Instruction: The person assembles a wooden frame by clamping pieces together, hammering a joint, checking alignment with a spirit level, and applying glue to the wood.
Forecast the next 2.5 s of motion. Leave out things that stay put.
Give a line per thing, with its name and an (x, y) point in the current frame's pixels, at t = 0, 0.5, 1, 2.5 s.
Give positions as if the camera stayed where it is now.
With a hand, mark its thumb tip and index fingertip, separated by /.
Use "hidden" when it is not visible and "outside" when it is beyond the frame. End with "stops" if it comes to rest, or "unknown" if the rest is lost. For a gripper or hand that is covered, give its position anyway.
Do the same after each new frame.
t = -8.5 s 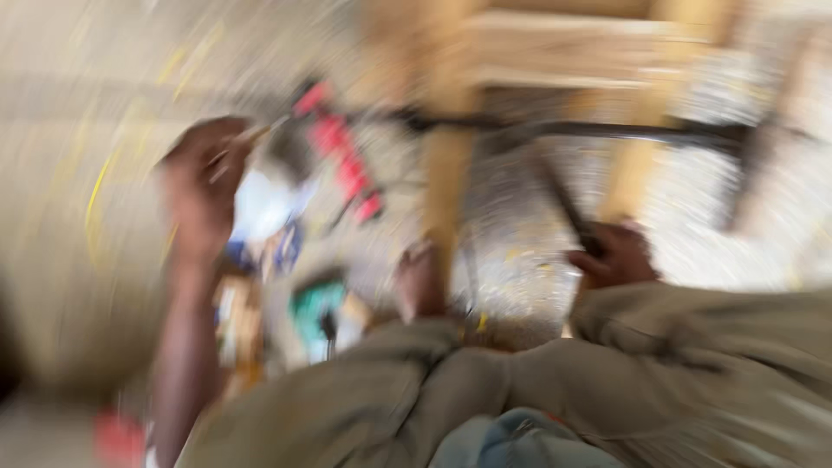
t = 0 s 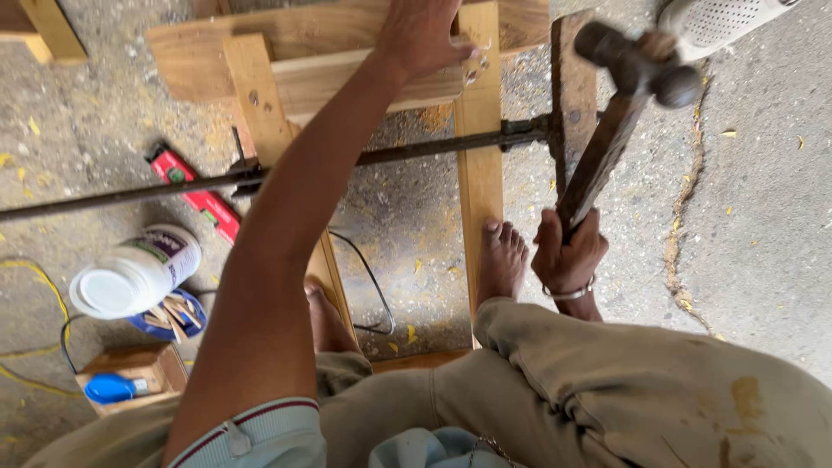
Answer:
ball-peen hammer with wooden handle: (608, 137) (591, 140) (572, 154) (558, 129)
right hand: (549, 208)/(558, 210) (550, 212)/(561, 210) (533, 220)/(538, 222) (525, 207)/(534, 212)

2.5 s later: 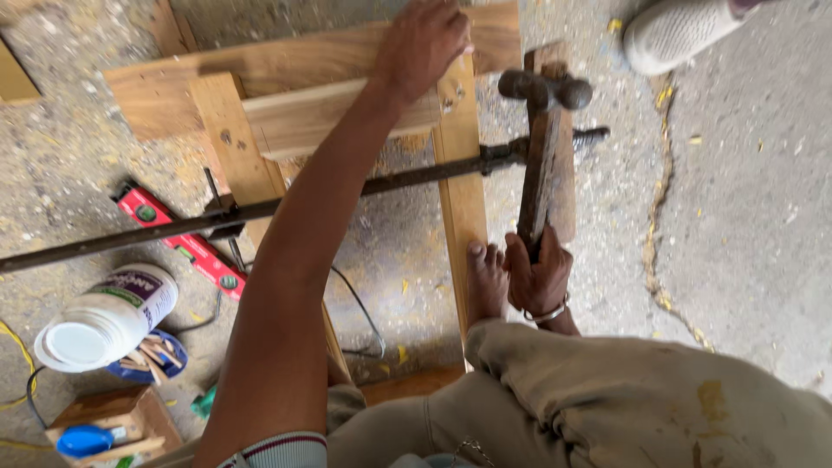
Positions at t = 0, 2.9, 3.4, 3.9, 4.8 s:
ball-peen hammer with wooden handle: (538, 156) (555, 144) (531, 148) (562, 129) (514, 175)
right hand: (511, 233)/(520, 237) (508, 224)/(521, 227) (502, 220)/(515, 227) (524, 224)/(530, 228) (547, 251)/(512, 273)

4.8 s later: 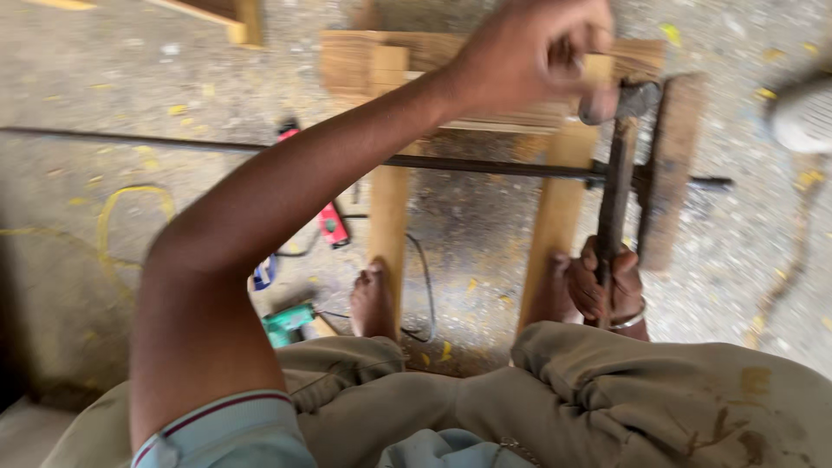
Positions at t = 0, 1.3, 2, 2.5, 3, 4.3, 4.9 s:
ball-peen hammer with wooden handle: (619, 182) (281, 244) (306, 233) (295, 207) (298, 174) stops
left hand: (597, 83)/(591, 48) (296, 232)/(282, 243) (304, 200)/(297, 208) (288, 165)/(267, 157) (240, 142)/(230, 132) (582, 175)/(577, 167) (572, 140)/(578, 92)
right hand: (634, 253)/(591, 266) (403, 253)/(412, 227) (463, 234)/(477, 215) (454, 243)/(466, 226) unknown

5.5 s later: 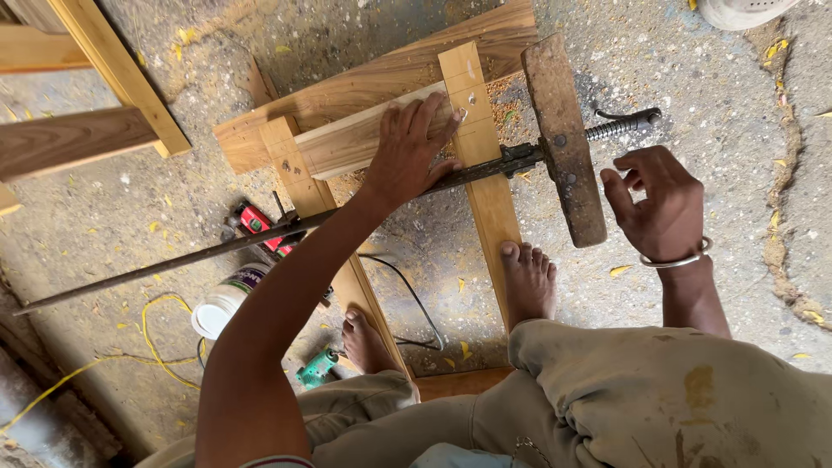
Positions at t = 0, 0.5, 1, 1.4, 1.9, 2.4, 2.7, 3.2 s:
left hand: (462, 163)/(458, 115) (463, 162)/(457, 115) (437, 143)/(444, 112) (416, 81)/(435, 78) (424, 85)/(439, 78) (420, 67)/(430, 72) (426, 78)/(441, 77) (413, 62)/(421, 66)
right hand: (610, 167)/(621, 166) (598, 176)/(611, 172) (591, 178)/(604, 177) (581, 179)/(599, 181) stops

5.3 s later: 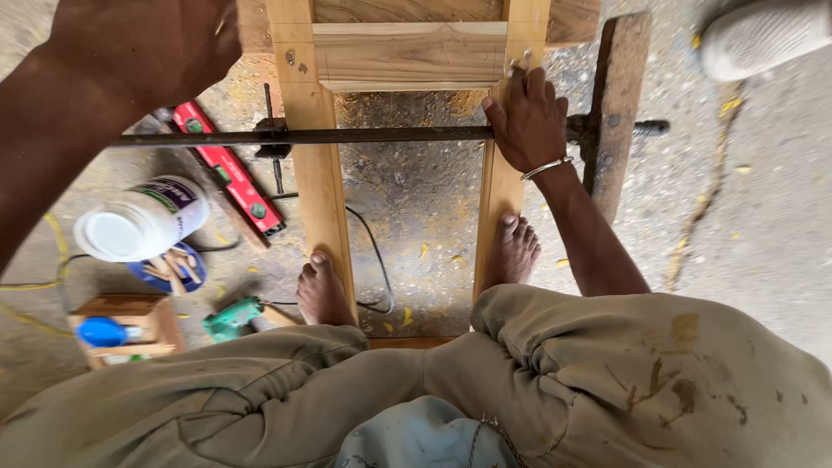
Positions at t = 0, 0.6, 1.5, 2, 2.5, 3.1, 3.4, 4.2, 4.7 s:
long metal bar clamp with screw handle: (377, 134) (377, 134) (377, 134) (377, 134) (377, 134) (389, 139) (391, 137) (359, 135) (371, 133)
left hand: (243, 21)/(214, 8) (326, 256)/(321, 263) (254, 116)/(243, 107) unknown
right hand: (490, 102)/(521, 70) (496, 103)/(490, 62) (341, 26)/(323, 29) (340, 17)/(326, 12) (690, 7)/outside (620, 99)/(619, 112) (611, 103)/(625, 114) (676, 169)/(619, 169) (696, 84)/(677, 107)

